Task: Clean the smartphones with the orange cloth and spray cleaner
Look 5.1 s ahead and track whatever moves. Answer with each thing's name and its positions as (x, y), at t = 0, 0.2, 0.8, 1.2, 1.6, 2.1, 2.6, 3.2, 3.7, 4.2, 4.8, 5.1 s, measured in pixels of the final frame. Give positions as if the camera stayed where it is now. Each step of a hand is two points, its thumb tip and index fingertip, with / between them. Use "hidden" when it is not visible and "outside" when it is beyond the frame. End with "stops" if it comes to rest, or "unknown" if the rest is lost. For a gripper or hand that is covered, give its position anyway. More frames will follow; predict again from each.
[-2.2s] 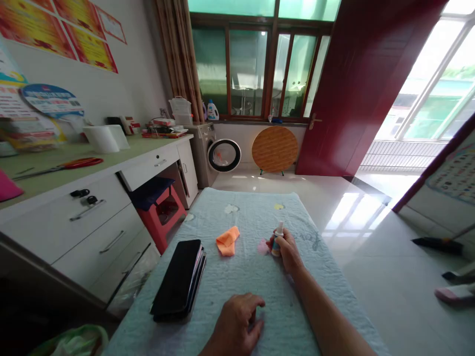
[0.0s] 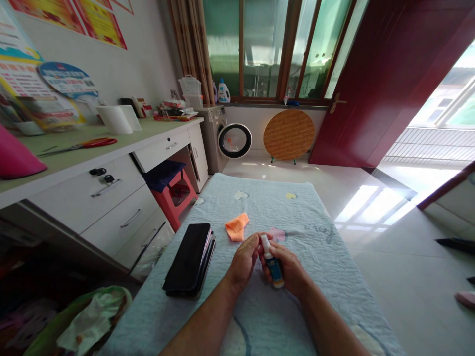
small spray bottle with blue label: (272, 263) (273, 268) (275, 266) (278, 259) (278, 259) (279, 258) (279, 255) (282, 255) (283, 255) (282, 255) (284, 255) (286, 253)
black smartphone: (189, 256) (189, 256) (189, 256) (189, 256) (190, 257) (193, 256) (236, 267) (265, 280) (267, 286) (268, 286) (271, 287) (274, 295)
right hand: (268, 246)/(262, 252) (269, 247)/(262, 257) (269, 247)/(266, 256) (274, 245)/(270, 247) (272, 246)/(269, 247) (273, 245)/(271, 245) (273, 243)/(271, 244) (275, 253)/(270, 242) (277, 253)/(272, 242) (278, 255)/(272, 246) (280, 255)/(273, 245) (282, 252)/(277, 239)

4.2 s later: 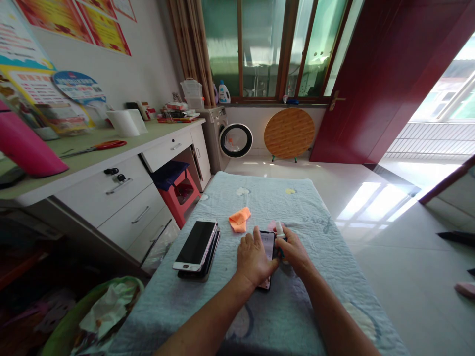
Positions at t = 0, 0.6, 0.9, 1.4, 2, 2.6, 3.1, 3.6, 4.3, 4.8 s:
small spray bottle with blue label: (281, 242) (282, 242) (284, 241) (290, 238) (291, 234) (290, 237) (291, 241) (286, 245) (284, 258) (286, 259)
orange cloth: (239, 220) (239, 220) (239, 220) (239, 220) (243, 216) (248, 234) (253, 231) (252, 229) (268, 260) (262, 253)
left hand: (275, 260)/(256, 229) (277, 251)/(255, 227) (279, 255)/(257, 229) (258, 244)/(253, 224) (242, 228)/(248, 225) (247, 231)/(247, 227) (247, 228)/(242, 220) (243, 229)/(242, 222) (281, 237)/(279, 238) (268, 225)/(267, 225)
right hand: (276, 242)/(272, 235) (278, 242)/(272, 234) (280, 240)/(276, 229) (284, 237)/(282, 232) (283, 233)/(283, 226) (288, 232)/(286, 228) (291, 234)/(284, 228) (286, 237)/(280, 227) (278, 243)/(273, 247) (279, 249)/(269, 244)

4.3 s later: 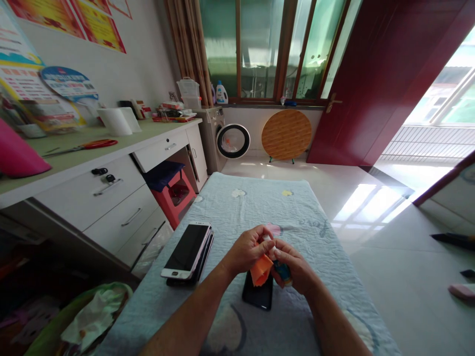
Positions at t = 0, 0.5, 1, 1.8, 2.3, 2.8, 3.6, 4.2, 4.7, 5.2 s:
small spray bottle with blue label: (279, 264) (281, 266) (282, 245) (310, 240) (310, 237) (318, 234) (288, 273) (264, 274) (263, 273) (268, 270)
orange cloth: (260, 269) (254, 261) (259, 278) (236, 298) (237, 298) (234, 273) (235, 256) (240, 262) stops
left hand: (276, 242)/(274, 243) (262, 230)/(262, 230) (273, 249)/(270, 245) (243, 307)/(243, 291) (240, 308)/(249, 287) (239, 260)/(238, 260) (235, 249)/(235, 239) (232, 243)/(242, 238) stops
right hand: (272, 249)/(268, 252) (274, 255)/(264, 250) (266, 251)/(271, 245) (306, 244)/(306, 244) (307, 239)/(306, 239) (312, 238)/(313, 231) (282, 259)/(278, 232) (259, 284)/(251, 253) (256, 282)/(249, 252) (260, 274)/(259, 246)

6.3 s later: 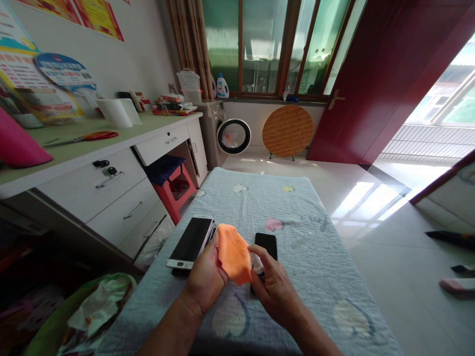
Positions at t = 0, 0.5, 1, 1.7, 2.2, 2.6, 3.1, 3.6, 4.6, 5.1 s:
small spray bottle with blue label: (259, 269) (264, 269) (267, 265) (268, 272) (269, 270) (267, 264) (270, 277) (269, 269) (268, 274) (338, 227)
orange cloth: (234, 253) (232, 250) (241, 255) (244, 260) (244, 260) (246, 264) (245, 265) (246, 265) (242, 259) (246, 259)
left hand: (220, 234)/(235, 229) (226, 240)/(227, 227) (234, 242)/(239, 230) (234, 238)/(246, 235) (235, 240)/(245, 236) (238, 241)/(251, 239) (240, 247)/(245, 236) (235, 239)/(247, 239) (230, 237)/(242, 236) (243, 256)/(240, 233)
right hand: (255, 275)/(247, 248) (261, 277)/(254, 249) (261, 270)/(256, 244) (264, 279)/(255, 251) (265, 275)/(258, 250) (264, 269)/(255, 242) (264, 283)/(256, 257) (264, 275)/(255, 249) (265, 282)/(255, 253) (327, 227)/(330, 220)

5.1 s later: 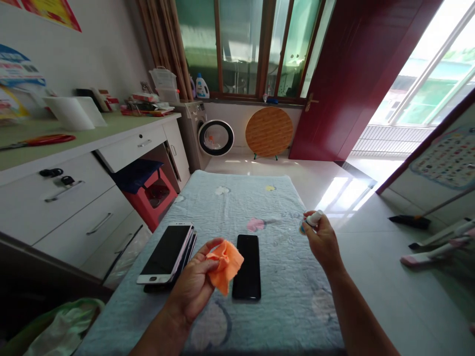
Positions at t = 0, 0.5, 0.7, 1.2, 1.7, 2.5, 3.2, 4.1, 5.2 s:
small spray bottle with blue label: (312, 222) (303, 220) stops
orange cloth: (225, 264) (216, 261) (215, 263) (223, 244) (218, 248) (222, 244) (222, 244) (225, 244) (258, 245)
left hand: (222, 261)/(219, 238) (220, 246)/(216, 244) (224, 239)/(218, 245) (224, 247)/(220, 232) (218, 237)/(221, 243) (221, 246)/(221, 232) (221, 246)/(222, 234) (226, 246)/(226, 236) (250, 300)/(235, 246)
right hand: (303, 222)/(305, 216) (298, 225)/(302, 214) (313, 225)/(315, 214) (290, 234)/(281, 229) (314, 205)/(312, 202) (307, 211)/(305, 209) (307, 212)/(308, 203) (304, 213)/(303, 204) (260, 248)/(260, 250)

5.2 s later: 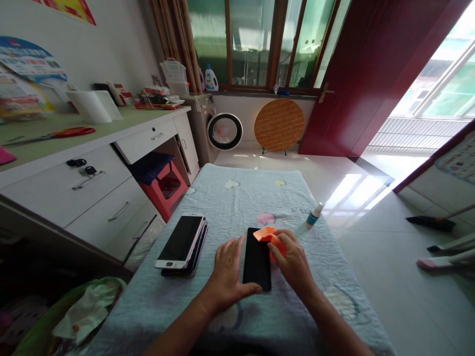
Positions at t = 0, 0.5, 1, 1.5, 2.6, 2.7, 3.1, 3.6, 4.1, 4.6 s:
orange cloth: (269, 238) (256, 265) (258, 234) (251, 253) (269, 248) (267, 243) (258, 238) (250, 252) (249, 262) (254, 238)
right hand: (272, 242)/(271, 243) (257, 300)/(247, 269) (252, 257)/(246, 235) (248, 291)/(236, 260) (270, 261)/(261, 241) (267, 253)/(259, 235) (256, 250)/(248, 232) (249, 273)/(235, 256) (252, 287)/(241, 292) (257, 243)/(245, 237)

